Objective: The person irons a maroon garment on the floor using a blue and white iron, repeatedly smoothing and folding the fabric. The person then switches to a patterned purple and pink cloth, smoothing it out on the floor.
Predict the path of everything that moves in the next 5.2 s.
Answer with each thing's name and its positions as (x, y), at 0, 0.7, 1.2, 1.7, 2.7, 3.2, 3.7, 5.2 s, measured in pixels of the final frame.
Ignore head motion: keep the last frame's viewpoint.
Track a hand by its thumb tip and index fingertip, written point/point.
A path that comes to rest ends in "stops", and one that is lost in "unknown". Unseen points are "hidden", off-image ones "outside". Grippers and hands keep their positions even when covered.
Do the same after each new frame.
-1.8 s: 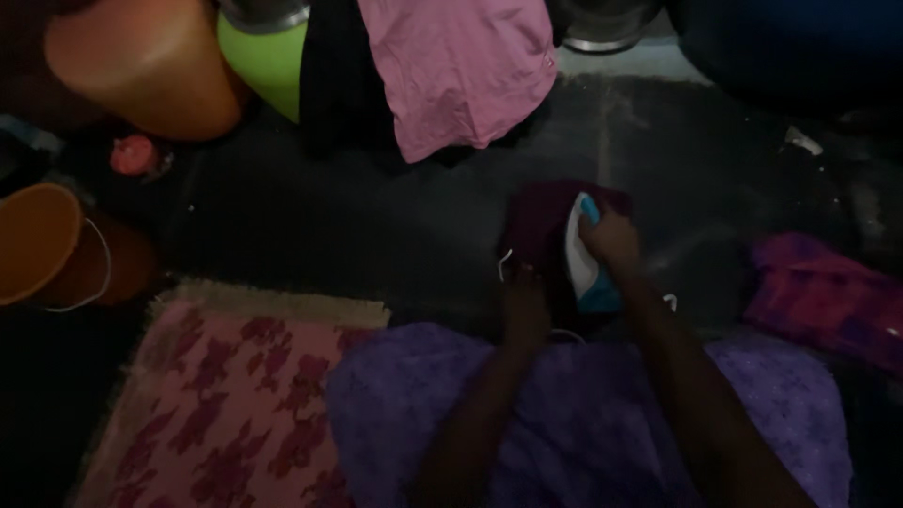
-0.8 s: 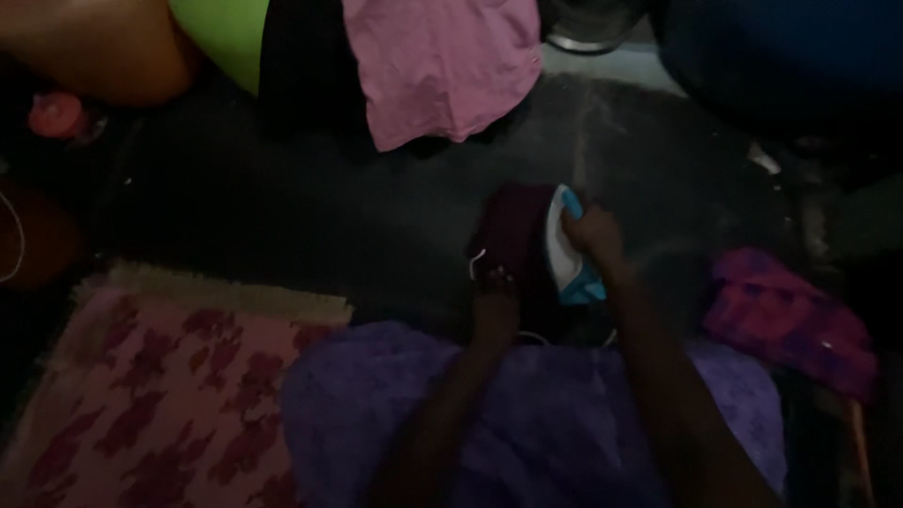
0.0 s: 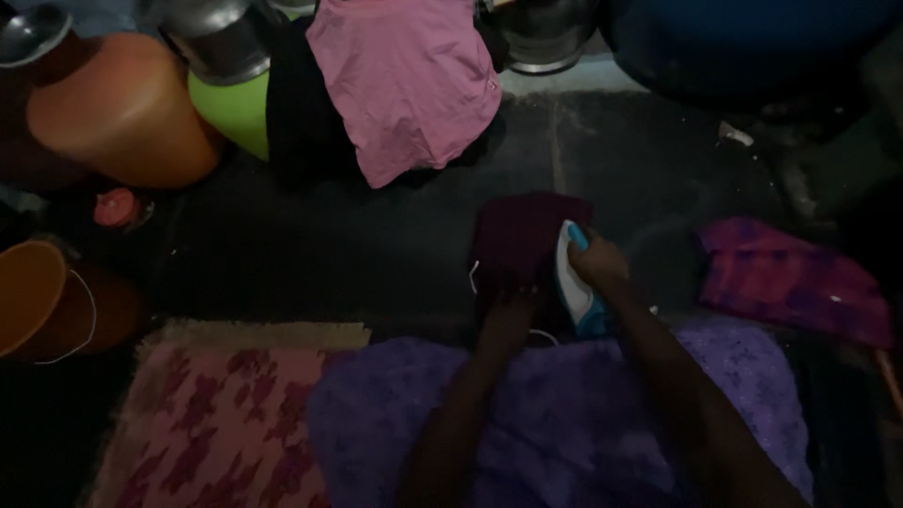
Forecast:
blue and white iron: (580, 282) (565, 221) (567, 217) (616, 273) (735, 242) (730, 245) (688, 244) (679, 232)
folded maroon garment: (528, 258) (528, 258) (528, 258) (528, 258) (544, 243) (602, 187) (534, 247) (529, 238)
left hand: (529, 316)/(540, 289) (539, 316)/(542, 300) (545, 331)/(543, 291) (543, 328)/(545, 288) (587, 224)/(584, 223) (553, 197)/(556, 159) (497, 287)/(495, 260) (593, 241)/(581, 205)
right hand: (570, 243)/(585, 229) (553, 181)/(567, 167) (549, 182)/(562, 164) (609, 241)/(614, 228) (796, 232)/(765, 225) (796, 239)/(763, 230) (735, 222)/(700, 236) (721, 209)/(691, 223)

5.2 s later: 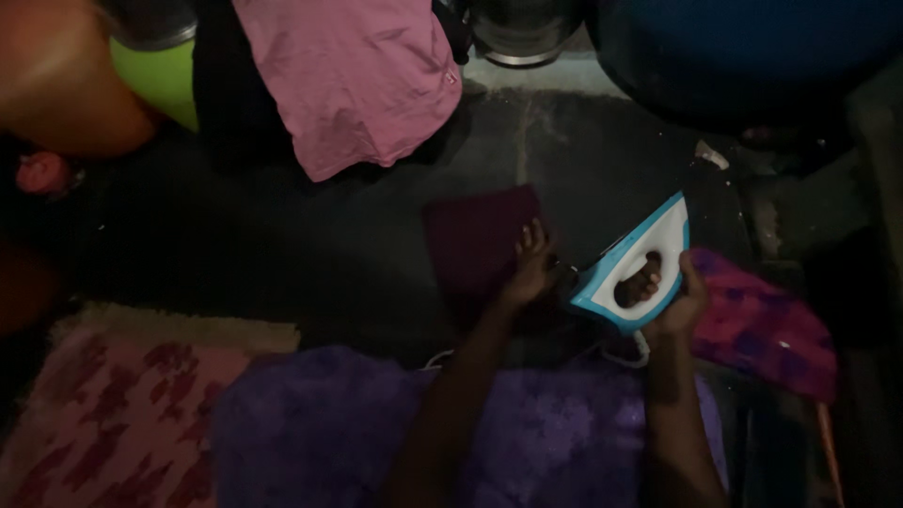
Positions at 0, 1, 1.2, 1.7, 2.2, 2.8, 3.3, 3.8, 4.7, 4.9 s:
blue and white iron: (642, 272) (537, 265) (548, 240) (547, 217) (552, 280) (567, 299) (645, 269) (628, 265) (518, 290) (514, 270)
folded maroon garment: (492, 254) (488, 248) (488, 248) (488, 248) (488, 248) (488, 248) (492, 249) (480, 256) (511, 252) (511, 252)
left hand: (560, 264)/(551, 223) (499, 337)/(503, 297) (499, 329)/(511, 295) (510, 329)/(513, 299) (496, 336)/(505, 295) (497, 324)/(509, 291) (521, 280)/(542, 240) (484, 224)/(452, 201) (470, 284)/(459, 269) (476, 282)/(463, 260)
right hand: (689, 254)/(656, 265) (526, 238)/(542, 210) (526, 207)/(546, 192) (522, 182)/(535, 160) (528, 252)/(538, 223) (566, 269)/(570, 243) (683, 241)/(687, 213) (674, 238)/(669, 214) (508, 264)/(517, 236) (491, 239)/(506, 221)

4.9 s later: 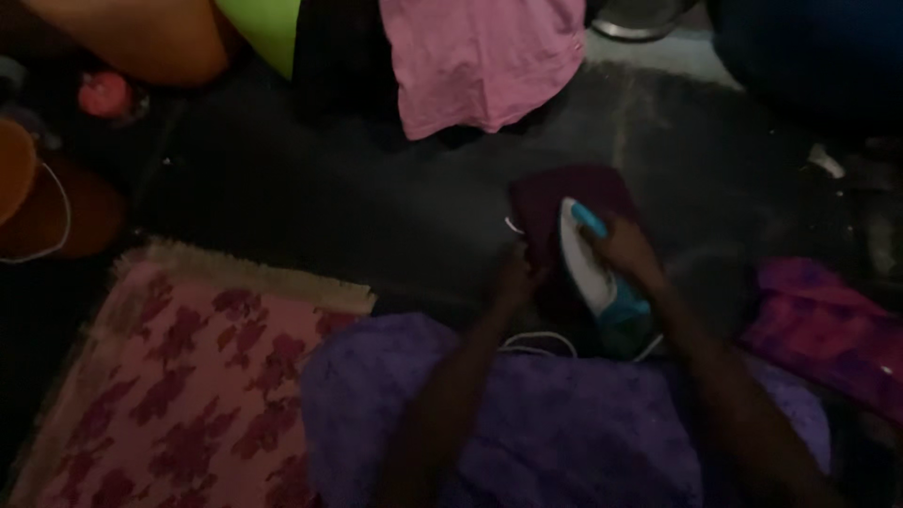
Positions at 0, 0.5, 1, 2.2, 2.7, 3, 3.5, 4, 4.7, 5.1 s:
blue and white iron: (598, 267) (589, 216) (626, 302) (629, 205) (653, 282) (653, 295) (759, 289) (751, 291) (731, 292) (653, 300)
left hand: (543, 272)/(530, 248) (552, 277)/(534, 246) (547, 278)/(532, 236) (585, 304)/(582, 264) (582, 312)/(581, 270) (575, 317)/(577, 278) (574, 274)/(576, 254) (637, 317)/(631, 267) (528, 306)/(520, 263) (547, 303)/(546, 268)
right hand: (583, 233)/(594, 216) (571, 174)/(579, 153) (605, 257)/(626, 241) (624, 162)/(641, 147) (649, 240)/(662, 231) (658, 252)/(666, 244) (825, 281)/(807, 263) (828, 284)/(788, 277) (798, 275)/(764, 269) (672, 275)/(686, 247)

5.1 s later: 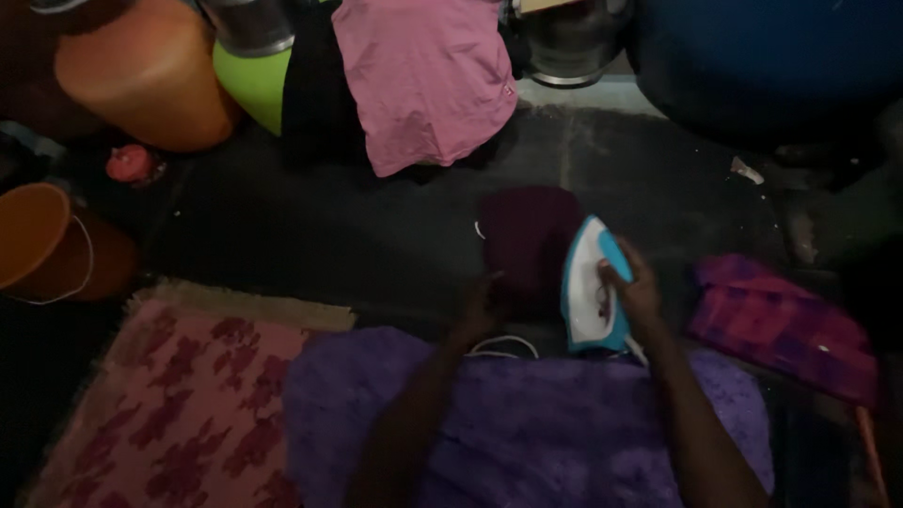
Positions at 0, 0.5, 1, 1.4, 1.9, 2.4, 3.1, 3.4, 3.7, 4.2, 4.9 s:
blue and white iron: (594, 288) (578, 279) (569, 221) (576, 236) (577, 280) (562, 275) (566, 222) (575, 243) (583, 294) (545, 263) (552, 242)
left hand: (508, 304)/(505, 272) (510, 304)/(509, 269) (513, 291)/(515, 263) (513, 296)/(512, 261) (520, 296)/(513, 269) (517, 301)/(502, 267) (539, 311)/(525, 270) (534, 306)/(525, 266) (525, 303)/(519, 265) (525, 309)/(515, 265) (533, 311)/(518, 267)
right hand: (604, 263)/(618, 239) (557, 243)/(578, 225) (556, 188)/(565, 173) (557, 201)/(562, 185) (565, 250)/(575, 228) (537, 239)/(549, 220) (550, 189)/(553, 172) (549, 208)/(556, 191) (553, 266)/(561, 239) (529, 233)/(537, 218) (533, 205)/(547, 197)

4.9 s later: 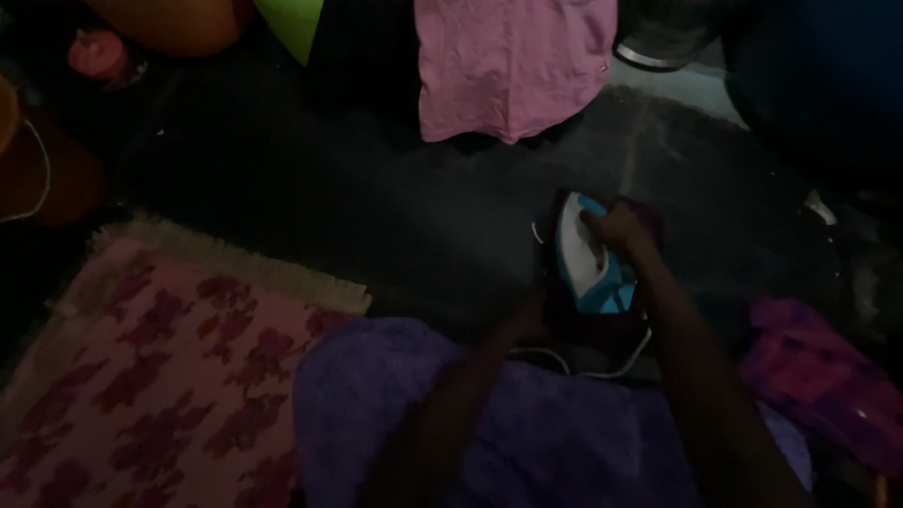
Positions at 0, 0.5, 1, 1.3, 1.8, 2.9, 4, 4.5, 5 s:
blue and white iron: (591, 255) (619, 334) (622, 274) (634, 233) (629, 286) (672, 248) (730, 327) (723, 328) (696, 328)
folded maroon garment: (600, 268) (600, 268) (600, 268) (600, 268) (600, 268) (600, 268) (584, 275) (566, 264) (554, 277)
left hand: (559, 327)/(549, 275) (572, 320)/(562, 276) (567, 311)/(563, 279) (570, 315)/(553, 275) (564, 315)/(548, 271) (572, 332)/(593, 281) (570, 328)/(558, 288) (552, 263)/(552, 247) (546, 334)/(556, 299)
right hand: (582, 212)/(594, 205) (607, 306)/(620, 281) (617, 233)/(632, 212) (631, 190)/(642, 173) (620, 246)/(633, 233) (672, 208)/(689, 193) (786, 320)/(792, 302) (786, 328)/(789, 308) (719, 312)/(748, 289)

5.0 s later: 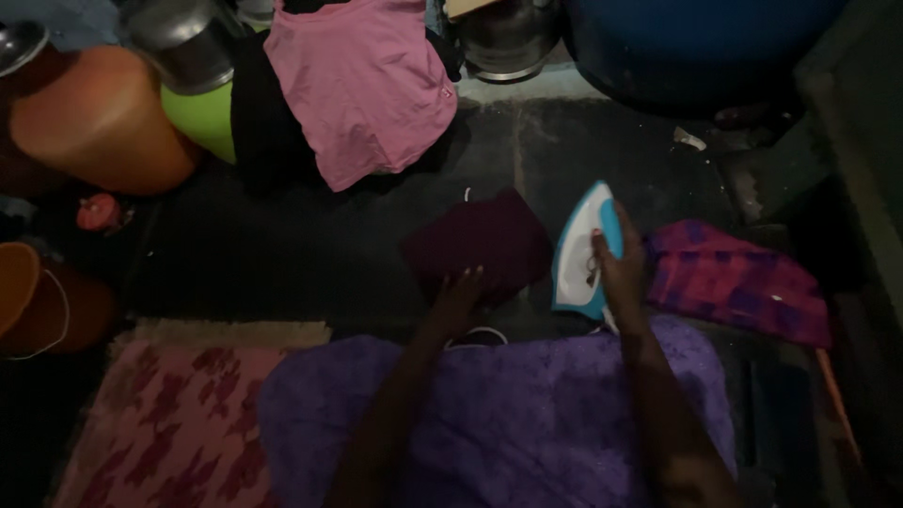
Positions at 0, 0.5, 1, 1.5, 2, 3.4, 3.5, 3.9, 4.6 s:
blue and white iron: (587, 255) (537, 286) (532, 231) (557, 267) (591, 260) (596, 262) (594, 261) (612, 272) (616, 267)
folded maroon garment: (477, 251) (477, 251) (477, 251) (477, 251) (471, 257) (468, 253) (466, 253) (438, 251) (434, 266)
left hand: (491, 309)/(493, 277) (495, 312)/(484, 270) (501, 310)/(488, 264) (500, 302)/(484, 260) (470, 291)/(466, 269) (456, 230)/(437, 212) (456, 230)/(439, 210) (404, 246)/(389, 234) (395, 256)/(383, 254)
right hand: (597, 236)/(614, 208) (520, 257)/(527, 234) (513, 198)/(521, 177) (535, 231)/(544, 213) (596, 224)/(599, 209) (596, 226)/(597, 223) (593, 226)/(596, 213) (610, 231)/(618, 228) (631, 230)/(649, 216)

